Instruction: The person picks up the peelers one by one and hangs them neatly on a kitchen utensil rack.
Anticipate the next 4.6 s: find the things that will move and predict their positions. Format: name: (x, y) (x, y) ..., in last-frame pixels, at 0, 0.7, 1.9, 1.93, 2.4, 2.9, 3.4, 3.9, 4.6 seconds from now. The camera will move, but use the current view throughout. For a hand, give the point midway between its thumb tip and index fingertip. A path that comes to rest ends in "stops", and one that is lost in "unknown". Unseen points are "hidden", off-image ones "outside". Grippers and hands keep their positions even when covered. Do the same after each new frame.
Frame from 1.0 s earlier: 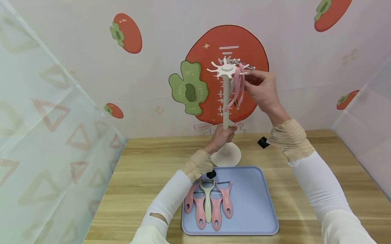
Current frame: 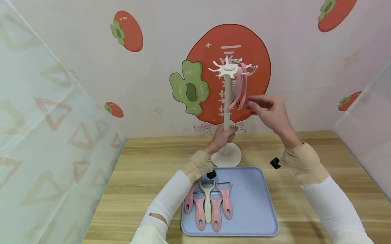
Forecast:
pink peeler: (227, 201) (227, 201) (227, 201) (227, 201) (229, 204) (232, 191) (237, 166) (246, 137) (244, 106)
right hand: (246, 101) (242, 139) (222, 205) (222, 205) (223, 202) (230, 188) (236, 169) (245, 140) (245, 108)

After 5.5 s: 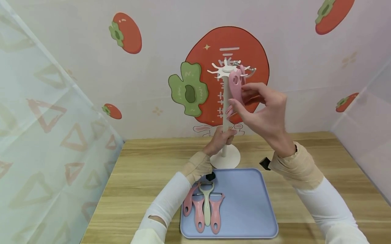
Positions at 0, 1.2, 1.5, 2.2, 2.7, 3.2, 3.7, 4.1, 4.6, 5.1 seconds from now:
left hand: (231, 135) (230, 136) (230, 136) (229, 134) (214, 137) (211, 152) (199, 162) (196, 176) (189, 196) (189, 201)
right hand: (235, 95) (232, 101) (238, 108) (238, 125) (230, 127) (214, 127) (215, 130) stops

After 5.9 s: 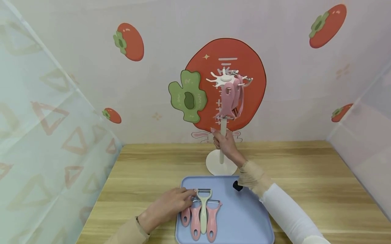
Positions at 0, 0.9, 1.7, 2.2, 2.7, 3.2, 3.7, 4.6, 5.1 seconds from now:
pink peeler: (186, 211) (189, 188) (193, 157) (198, 131) (205, 111) (210, 99) (213, 96) (214, 98) (213, 99)
left hand: (186, 205) (185, 189) (191, 161) (195, 134) (202, 113) (206, 103) (209, 101) (209, 101) (205, 105)

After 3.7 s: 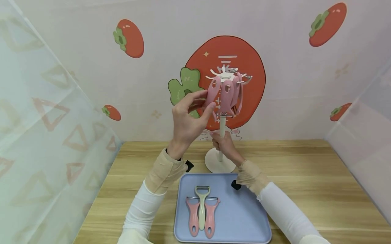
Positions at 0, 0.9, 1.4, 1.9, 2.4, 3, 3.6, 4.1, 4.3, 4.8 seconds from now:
left hand: (209, 99) (208, 99) (204, 103) (201, 122) (202, 141) (202, 177) (194, 211) (191, 215) stops

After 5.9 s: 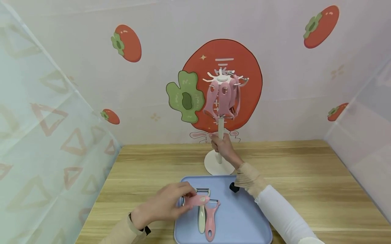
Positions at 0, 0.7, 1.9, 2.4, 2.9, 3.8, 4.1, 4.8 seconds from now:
pink peeler: (193, 201) (190, 164) (188, 121) (191, 104) (194, 94) (200, 91) (201, 92) (203, 95)
left hand: (191, 205) (186, 167) (184, 122) (187, 105) (190, 98) (196, 94) (197, 94) (200, 96)

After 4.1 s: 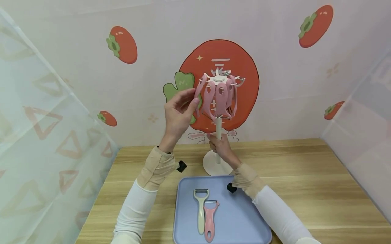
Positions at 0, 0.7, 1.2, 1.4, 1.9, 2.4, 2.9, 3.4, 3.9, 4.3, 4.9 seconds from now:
left hand: (194, 95) (197, 96) (196, 97) (194, 98) (193, 122) (202, 153) (203, 187) (200, 209) (198, 215) (199, 216) (195, 211)

